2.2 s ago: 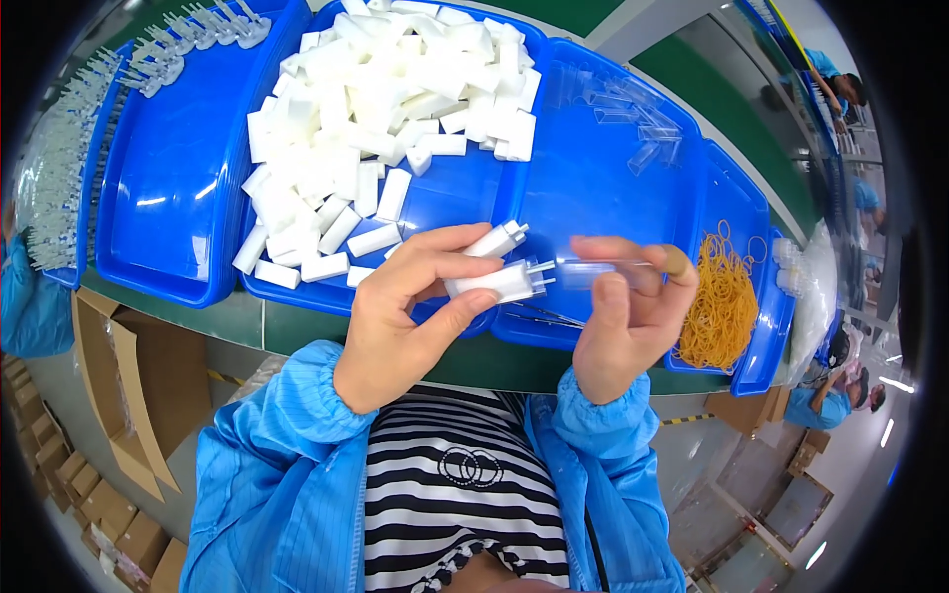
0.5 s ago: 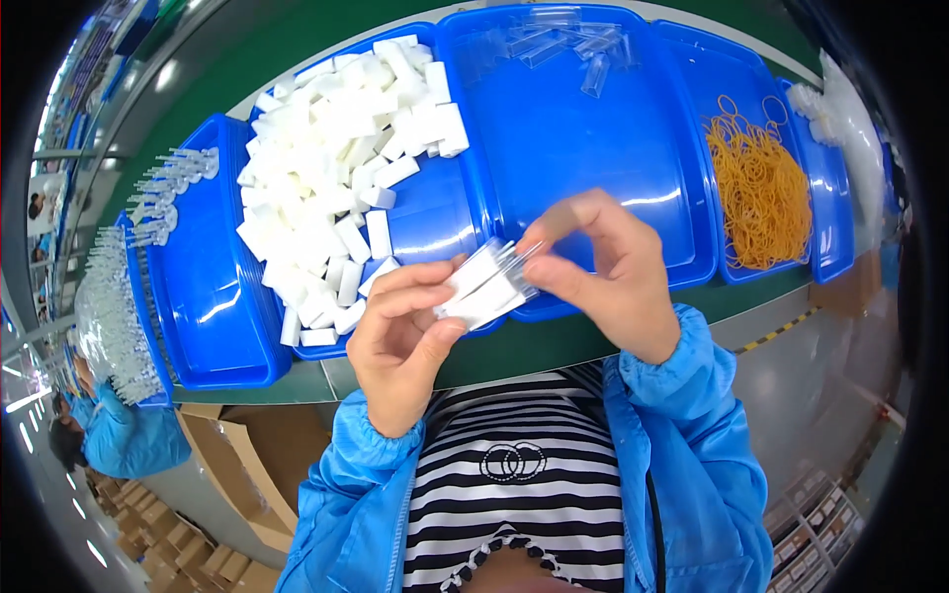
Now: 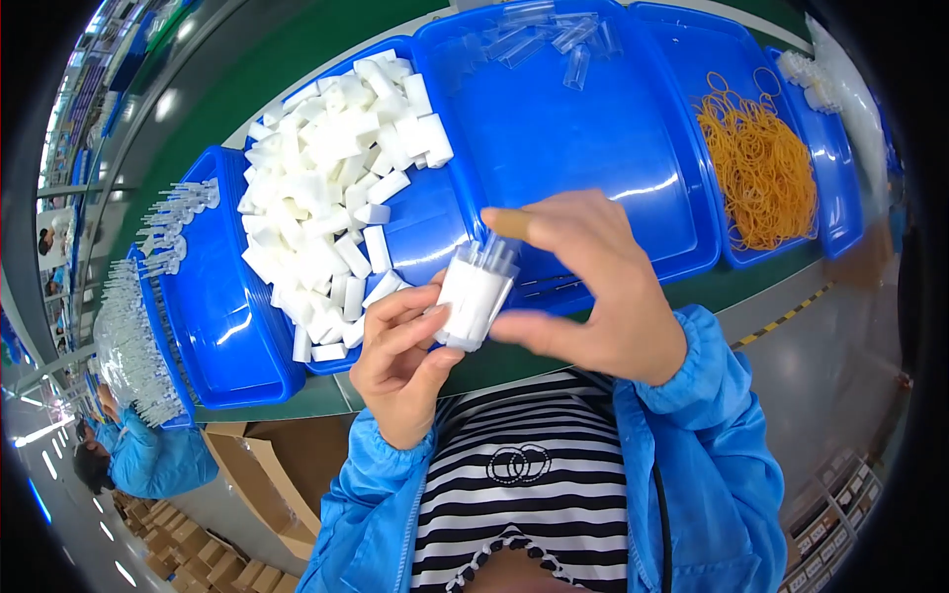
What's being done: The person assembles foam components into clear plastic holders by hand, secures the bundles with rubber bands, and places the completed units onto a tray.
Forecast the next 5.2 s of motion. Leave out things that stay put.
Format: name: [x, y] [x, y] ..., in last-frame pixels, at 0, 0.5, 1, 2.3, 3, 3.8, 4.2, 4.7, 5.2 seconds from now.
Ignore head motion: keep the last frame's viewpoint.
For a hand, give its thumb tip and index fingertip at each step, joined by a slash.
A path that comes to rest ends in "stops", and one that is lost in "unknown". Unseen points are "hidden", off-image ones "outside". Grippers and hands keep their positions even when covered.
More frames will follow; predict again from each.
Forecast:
clear pronged holder filled with white foam: [473, 299] [479, 295] [483, 286] [449, 294] [483, 314] [465, 312] [487, 320] [487, 318] [454, 305]
metal tweezers: [552, 282] hidden hidden [539, 236] [538, 302] [556, 274] [539, 303] [534, 298] [554, 270]
left hand: [463, 353]/[445, 311] [471, 337]/[428, 265] [490, 333]/[442, 250] [472, 311]/[468, 249] [518, 320]/[483, 275] [522, 333]/[491, 254] [525, 334]/[505, 285] [524, 329]/[499, 285] [515, 327]/[482, 257]
right hand: [513, 319]/[503, 230] [503, 333]/[497, 245] [510, 322]/[492, 258] [568, 237]/[562, 216] [547, 307]/[548, 284] [561, 284]/[564, 259] [550, 306]/[550, 284] [545, 301]/[545, 281] [558, 278]/[564, 254]

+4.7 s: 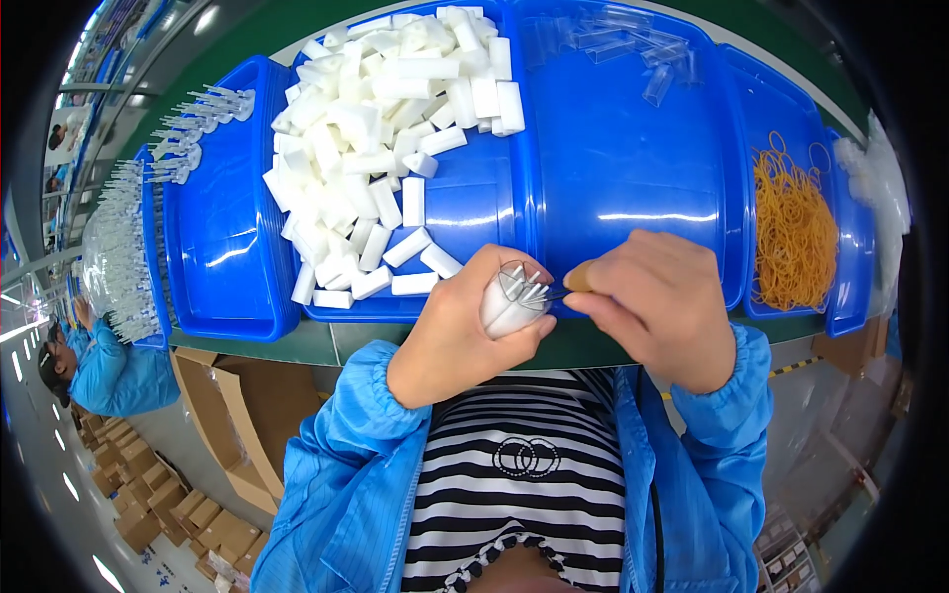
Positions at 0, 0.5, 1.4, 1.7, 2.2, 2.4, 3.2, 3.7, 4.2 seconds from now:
clear pronged holder filled with white foam: [513, 301] [486, 280] [492, 304] [453, 264] [466, 279] [469, 282] [501, 298] [421, 254] [501, 236]
metal tweezers: [569, 294] [595, 271] [595, 247] [577, 276] [605, 274] stops
yellow rubber band: hidden hidden hidden hidden [763, 142] [761, 139] [538, 294] [498, 278] [544, 276]
left hand: [547, 322]/[535, 271] [544, 318]/[526, 238] [539, 356]/[534, 287] [523, 320]/[498, 254] [536, 312]/[513, 272] [543, 306]/[520, 280] [544, 358]/[536, 328] [495, 284]/[478, 260] [557, 261]/[536, 223]
right hand: [581, 299]/[589, 280] [600, 281]/[615, 259] [607, 256]/[615, 237] [611, 267]/[619, 248] [777, 136]/[781, 136] [775, 135]/[779, 134] [519, 340]/[514, 212] [561, 370]/[562, 308] [606, 271]/[605, 236]

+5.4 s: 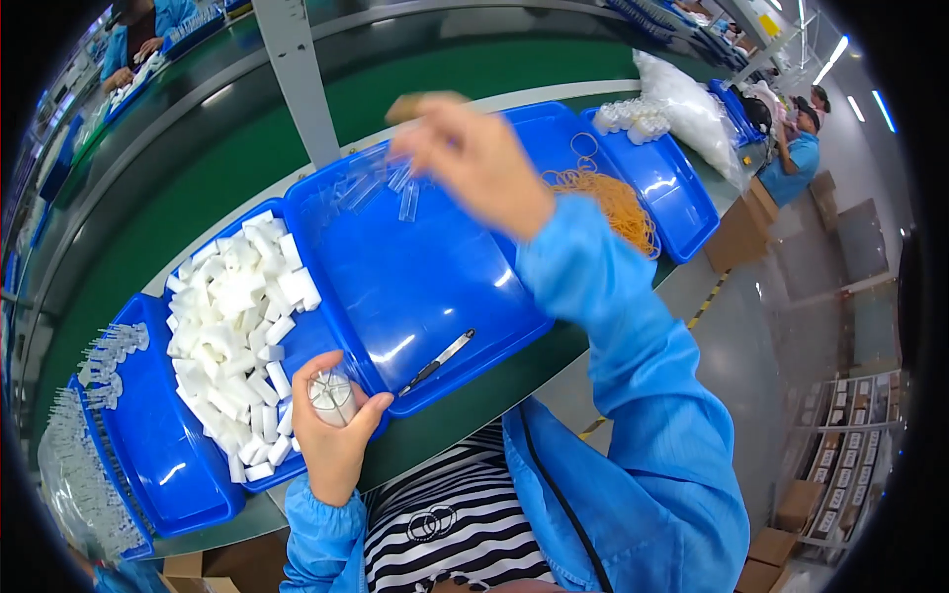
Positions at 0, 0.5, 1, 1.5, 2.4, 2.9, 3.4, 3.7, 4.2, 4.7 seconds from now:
clear pronged holder filled with white foam: [332, 397] [339, 425] [341, 405] [337, 406] [369, 400] [353, 400] [384, 400] [408, 376] [362, 379] [389, 410]
yellow rubber band: hidden [585, 146] [425, 278] [360, 369] [378, 378] [400, 450] [408, 375] [407, 369] [359, 390] [386, 404]
left hand: [386, 395]/[341, 361] [385, 416]/[354, 405] [402, 384]/[364, 382] [397, 412]/[370, 405] [401, 402]/[336, 341] [385, 397]/[401, 393] [403, 396]/[334, 344] [405, 381]/[325, 316] [404, 396]/[360, 331] [398, 444]/[349, 382]
right hand: [412, 151]/[414, 132] [589, 140]/[583, 134] [455, 268]/[456, 255] [378, 429]/[340, 357] [387, 426]/[355, 311] [447, 487]/[415, 474] [413, 413]/[372, 326] [395, 399]/[383, 353] [399, 405]/[345, 360] [418, 435]/[371, 369]

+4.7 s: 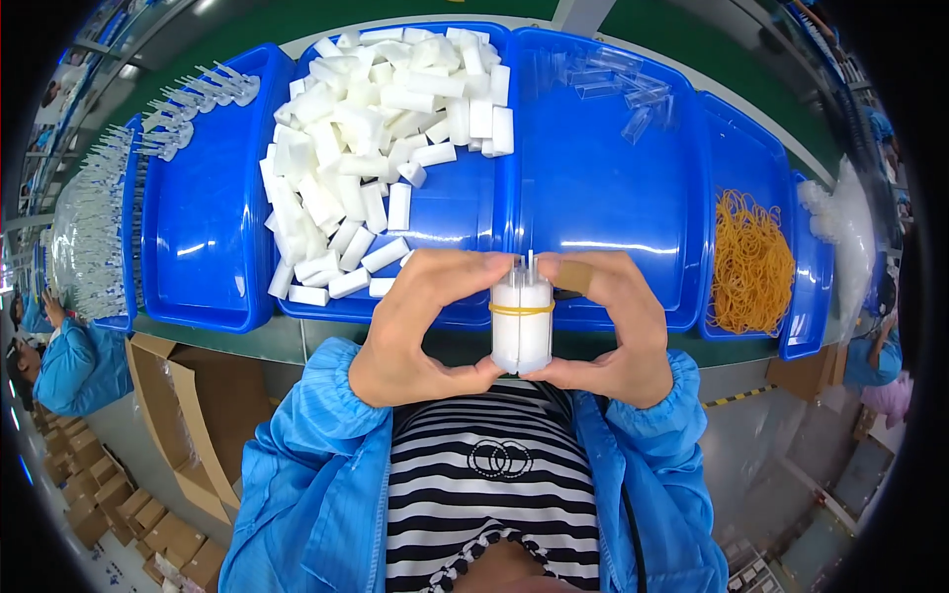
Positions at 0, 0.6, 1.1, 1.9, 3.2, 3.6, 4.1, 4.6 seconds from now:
clear pronged holder filled with white foam: [522, 319] [505, 312] [515, 298] [511, 269] [508, 321] [514, 311] [515, 313] [522, 293]
yellow rubber band: [522, 310] [505, 302] [522, 294] [512, 264] [508, 311] [514, 303] [519, 310] [530, 289]
left hand: [496, 355]/[503, 263] [489, 355]/[498, 263] [487, 355]/[506, 259] [496, 324]/[482, 274] [491, 355]/[502, 273] [497, 355]/[493, 261] [491, 348]/[523, 273] [494, 334]/[497, 265]
right hand: [529, 361]/[541, 265] [520, 360]/[521, 264] [539, 341]/[556, 236] [539, 300]/[547, 223] [521, 372]/[526, 269] [518, 368]/[538, 265] [535, 354]/[541, 238] [552, 315]/[548, 238]

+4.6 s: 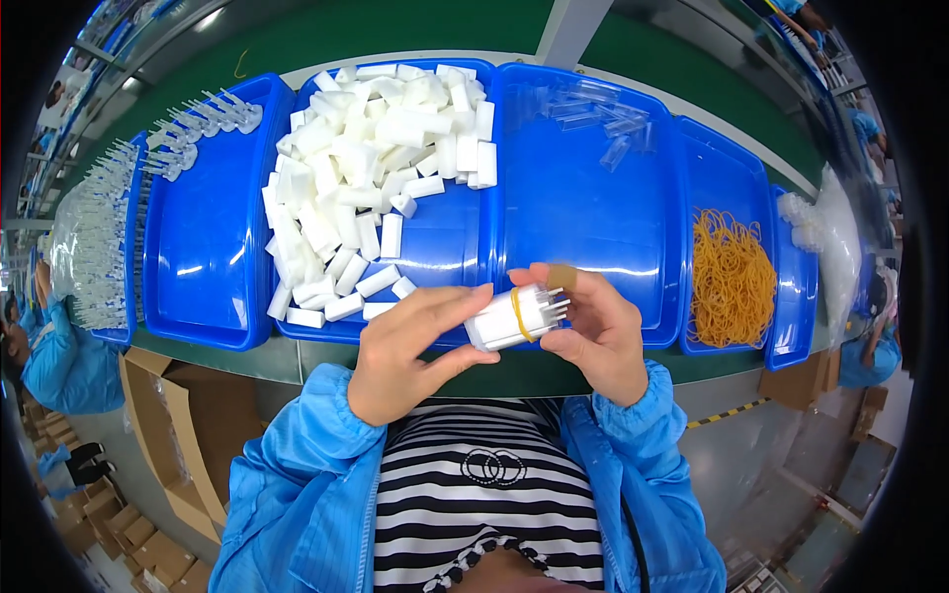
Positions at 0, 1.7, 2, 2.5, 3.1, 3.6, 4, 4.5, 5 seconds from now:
clear pronged plastic holder: hidden hidden hidden hidden hidden [234, 118] [234, 94] [201, 197] [463, 331]
white foam wedge: [403, 289] [403, 289] [403, 289] [403, 289] [403, 289] [403, 289] [403, 289] [448, 272] [506, 252]
left hand: [487, 356]/[490, 292] [389, 340]/[391, 318] [351, 343]/[354, 327] [378, 284]/[380, 268] [420, 318]/[421, 297] [272, 200]/[273, 192] [264, 106]/[263, 95] [241, 232]/[232, 213] [461, 370]/[466, 355]
right hand: [541, 337]/[537, 267] [797, 279]/[795, 268] [782, 294]/[784, 282] [791, 262]/[800, 264] [790, 231]/[787, 233] [802, 280]/[799, 259] [436, 296]/[424, 266] [457, 272]/[432, 253] [518, 241]/[518, 215]

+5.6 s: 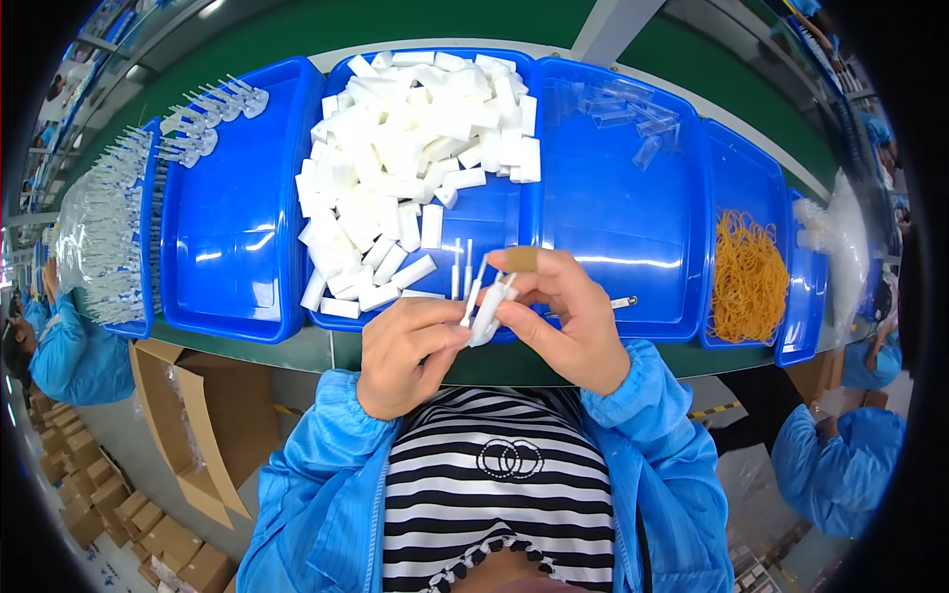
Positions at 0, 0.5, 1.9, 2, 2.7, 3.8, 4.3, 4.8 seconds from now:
clear pronged plastic holder: [472, 301] [412, 297] [486, 297] [485, 297] [498, 283] [503, 295] [422, 282] [438, 284]
white foam wedge: [489, 310] [432, 293] [516, 306] [513, 304] [486, 298] hidden [453, 283] [472, 280]
white foam wedge: [446, 194] hidden [518, 275] [517, 273] [517, 250] hidden hidden [446, 276]
white foam wedge: [464, 179] [464, 179] [464, 179] [464, 179] [464, 179] [464, 179] [491, 204] [518, 230]
left hand: [465, 334]/[462, 325] [423, 324]/[421, 315] [466, 346]/[494, 328] [462, 346]/[491, 328] [449, 320]/[473, 312] [492, 332]/[490, 318] [450, 325]/[452, 313] [451, 332]/[468, 313]
right hand: [507, 309]/[505, 254] [448, 205]/[449, 178] [533, 266]/[526, 249] [534, 265]/[528, 249] [515, 254]/[519, 224] [511, 328]/[509, 307] [485, 211]/[473, 192] [522, 228]/[513, 199]

